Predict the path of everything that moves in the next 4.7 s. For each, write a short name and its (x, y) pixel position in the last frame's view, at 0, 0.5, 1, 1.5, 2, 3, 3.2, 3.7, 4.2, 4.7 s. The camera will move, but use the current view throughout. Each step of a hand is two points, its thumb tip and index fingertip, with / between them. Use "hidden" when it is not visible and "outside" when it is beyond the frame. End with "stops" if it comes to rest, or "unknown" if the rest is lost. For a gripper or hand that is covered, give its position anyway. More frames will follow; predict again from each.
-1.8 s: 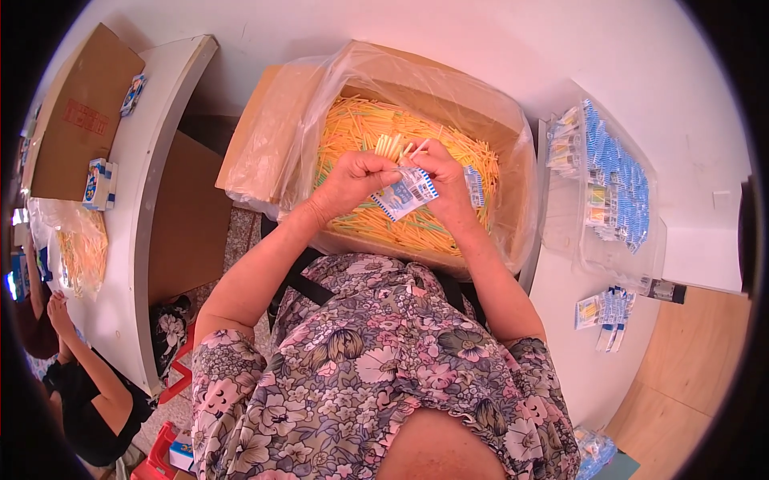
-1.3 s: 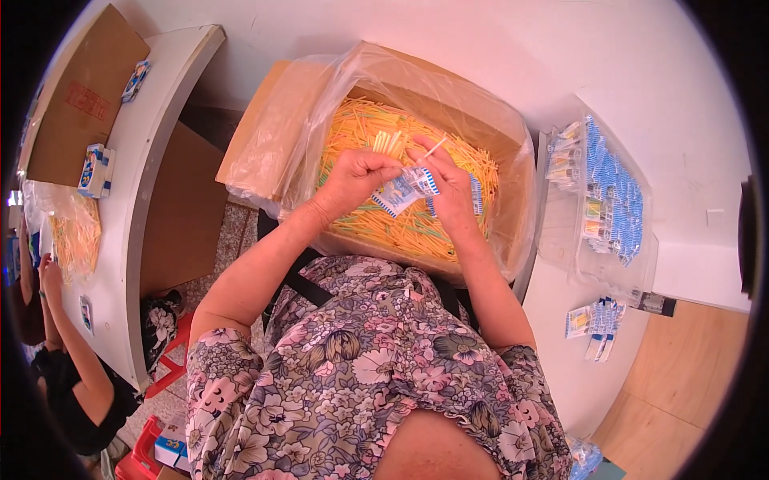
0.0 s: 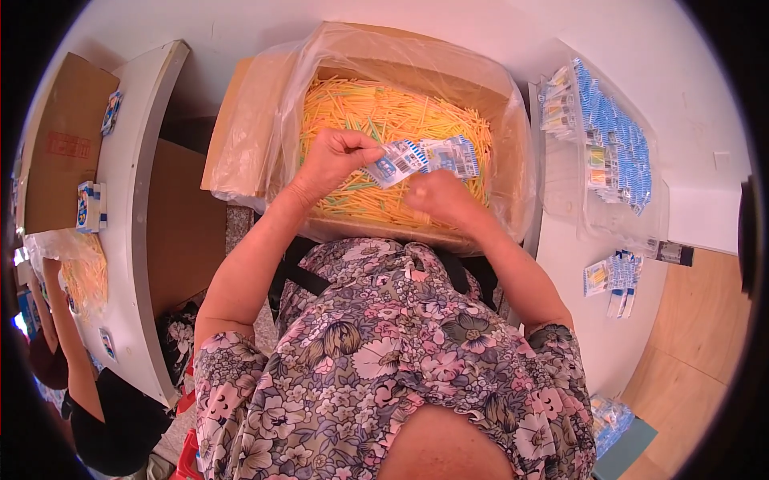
small blue-striped plastic packet: (395, 163) (403, 165) (401, 157) (510, 237) (591, 268) stops
small blue-striped plastic packet: hidden hidden hidden (440, 151) (427, 152) (393, 181) (393, 181) (395, 172) (414, 171) (416, 162)
bunch of yellow sticks: (419, 211) (429, 150) (402, 162) (503, 239) (582, 270) hidden hidden hidden hidden hidden
bunch of yellow sticks: hidden hidden hidden hidden hidden hidden hidden (386, 142) (406, 133) (463, 146)
left hand: (379, 155)/(381, 156) (387, 170)/(390, 165) (388, 160)/(395, 158) (416, 175)/(419, 168) (421, 154)/(416, 131) (377, 180)/(371, 179) (376, 181)/(369, 181) (375, 165)/(377, 163) (410, 168)/(410, 163) (404, 157)/(408, 156)
right hand: (412, 193)/(421, 194) (411, 129)/(425, 142) (426, 130)/(418, 136) (527, 245)/(541, 233) (609, 273)/(621, 270) (372, 120)/(374, 120) (374, 119)/(375, 118) (393, 147)/(391, 142) (403, 132)/(410, 132) (458, 123)/(462, 131)

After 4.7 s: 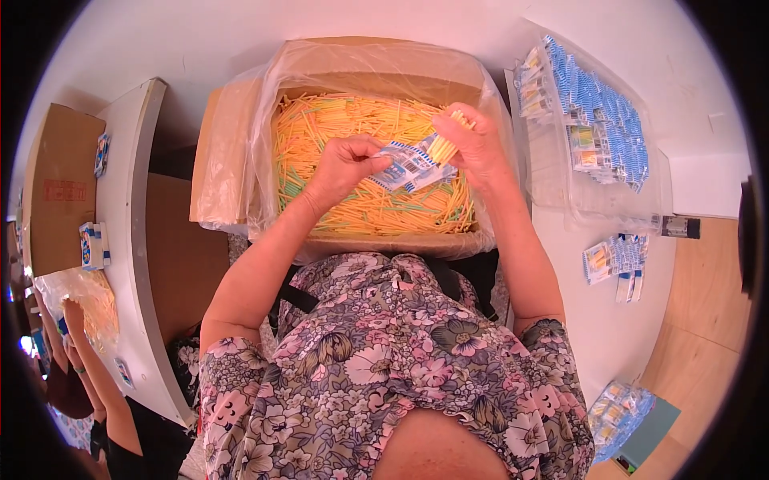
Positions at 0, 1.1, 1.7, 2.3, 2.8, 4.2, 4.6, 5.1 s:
small blue-striped plastic packet: (399, 166) (404, 160) (398, 153) (400, 184) (396, 163) (602, 257) stops
small blue-striped plastic packet: hidden hidden hidden hidden hidden (416, 157) (422, 172) (373, 184)
bunch of yellow sticks: (447, 142) (418, 129) (392, 160) (393, 194) (388, 173) (595, 256) hidden hidden
left hand: (387, 162)/(390, 160) (394, 165)/(400, 159) (395, 152)/(402, 156) (403, 179)/(411, 180) (400, 159)/(406, 161) (402, 144)/(401, 138) (416, 161)/(410, 167) (362, 183)/(356, 185)
right hand: (438, 118)/(443, 126) (399, 131)/(418, 137) (416, 112)/(417, 103) (363, 95)/(365, 110) (419, 148)/(415, 138) (472, 200)/(474, 187) (438, 164)/(438, 166) (355, 113)/(358, 109)

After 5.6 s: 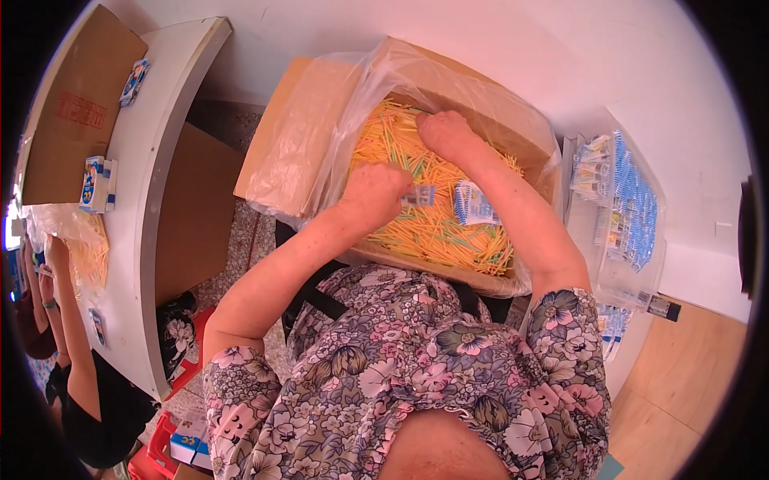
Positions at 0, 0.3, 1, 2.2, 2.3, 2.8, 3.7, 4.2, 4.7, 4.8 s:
small blue-striped plastic packet: (418, 196) (419, 183) (407, 134) (462, 211) (469, 206) (466, 193) (472, 198) (481, 215) (494, 208) (507, 214)
bunch of yellow sticks: hidden hidden (387, 95) (457, 172) (467, 184) (487, 231) (495, 236) (501, 207) (478, 210) (500, 232)
left hand: (403, 190)/(399, 191) (402, 171)/(405, 169) (400, 125)/(417, 125) (453, 210)/(460, 209) (454, 212)/(459, 209) (451, 196)/(454, 194) (459, 203)/(466, 200) (471, 229)/(480, 223) (488, 216)/(491, 217) (487, 222)/(489, 221)
right hand: (429, 130)/(428, 126) (426, 155)/(423, 152) (411, 165)/(412, 165) (461, 172)/(467, 184) (477, 174)/(478, 183) (492, 211)/(493, 217) (506, 223)/(505, 229) (514, 195)/(511, 200) (534, 223)/(543, 214) (522, 242)/(535, 233)

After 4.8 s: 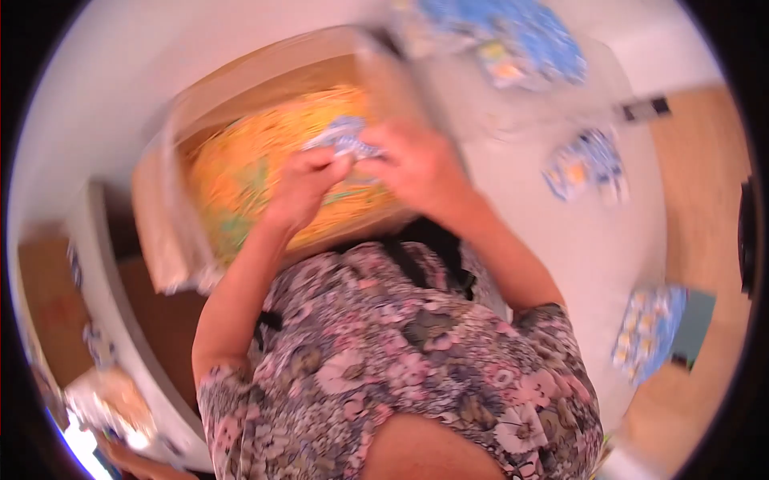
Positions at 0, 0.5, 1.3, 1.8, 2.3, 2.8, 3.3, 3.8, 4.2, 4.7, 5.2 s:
small blue-striped plastic packet: (354, 144) (550, 171) (553, 157) stops
small blue-striped plastic packet: hidden (341, 140) (328, 149) (300, 191) (264, 206) (265, 188) (281, 164) (288, 173) (303, 164) (307, 163) (312, 162)
bunch of yellow sticks: (392, 160) (539, 176) (554, 161) hidden hidden hidden hidden hidden hidden hidden hidden
bunch of yellow sticks: hidden hidden hidden hidden hidden hidden (282, 127) (328, 161) (342, 150) (343, 141) (322, 128)
left hand: (346, 166)/(354, 163) (337, 165)/(343, 161) (321, 151)/(307, 140) (288, 196)/(285, 197) (249, 211)/(247, 214) (243, 193)/(248, 187) (275, 171)/(280, 169) (281, 173)/(291, 168) (287, 169)/(295, 168) (300, 180)/(299, 170) (312, 175)/(317, 164)
right hand: (368, 160)/(372, 141) (552, 162)/(556, 154) (600, 157)/(610, 150) (273, 149)/(270, 149) (249, 151)/(252, 149) (259, 157)/(258, 152) (261, 123)/(274, 123) (301, 162)/(320, 162) (314, 135)/(326, 144) (315, 117)/(326, 125) (298, 139)/(318, 133)

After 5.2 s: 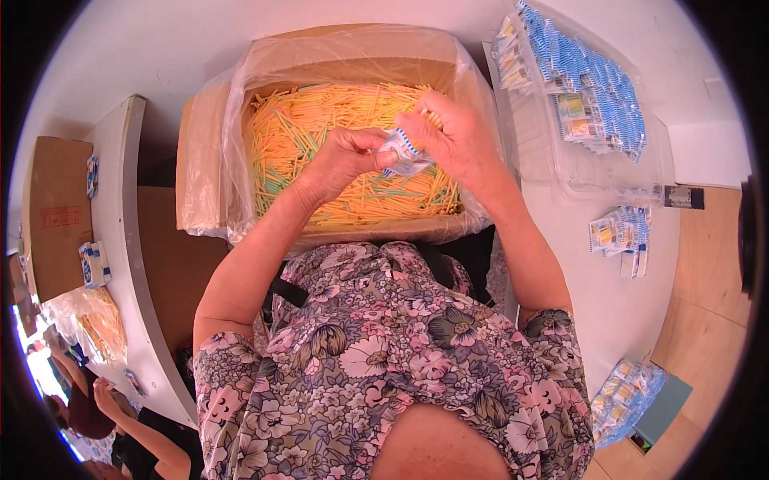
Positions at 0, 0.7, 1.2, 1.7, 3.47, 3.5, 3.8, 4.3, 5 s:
small blue-striped plastic packet: (401, 149) (611, 254) (612, 234) stops
small blue-striped plastic packet: hidden (408, 146) (409, 147) (380, 150) (365, 151) (361, 148) (361, 144) (377, 147) (526, 227)
bunch of yellow sticks: (427, 121) (602, 253) (604, 238) hidden hidden hidden hidden hidden hidden
bunch of yellow sticks: hidden hidden hidden hidden (370, 101) (382, 99) (412, 202) (390, 132) (515, 233)
left hand: (395, 160)/(403, 152) (402, 145)/(395, 123) (399, 131)/(396, 130) (374, 153)/(368, 157) (360, 154)/(365, 151) (359, 152)/(366, 150) (356, 152)/(362, 151) (368, 159)/(376, 149) (402, 154)/(402, 143)
right hand: (406, 123)/(423, 125) (619, 251)/(619, 247) (615, 243)/(622, 241) (396, 124)/(401, 131) (354, 111)/(364, 117) (363, 111)/(375, 117) (403, 195)/(413, 189) (377, 109)/(387, 119) (538, 227)/(548, 211)

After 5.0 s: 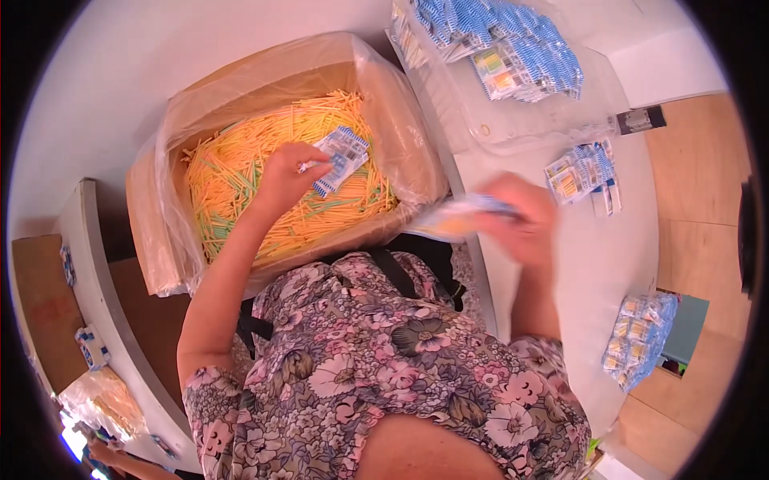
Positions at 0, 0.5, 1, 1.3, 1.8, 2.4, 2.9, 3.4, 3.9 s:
small blue-striped plastic packet: (460, 216) (571, 187) (553, 195) stops
small blue-striped plastic packet: (339, 156) (337, 145) (325, 168) (290, 205) (296, 196) (286, 193) (299, 208) (293, 195) (278, 194)
bunch of yellow sticks: (451, 224) (563, 190) (538, 201) hidden hidden hidden hidden hidden hidden
bunch of yellow sticks: hidden hidden hidden hidden hidden (257, 128) (285, 182) (275, 154) (261, 153)
left hand: (329, 167)/(328, 156) (335, 151)/(323, 134) (325, 176)/(321, 168) (287, 199)/(283, 194) (288, 193)/(286, 188) (279, 192)/(277, 188) (292, 202)/(290, 194) (282, 189)/(283, 184) (270, 181)/(271, 176)
right hand: (479, 211)/(487, 191) (588, 182)/(600, 176) (336, 153)/(333, 146) (260, 132)/(263, 130) (276, 135)/(279, 134) (271, 135)/(276, 129) (290, 174)/(292, 166) (293, 134)/(294, 157) (284, 158)/(308, 168)

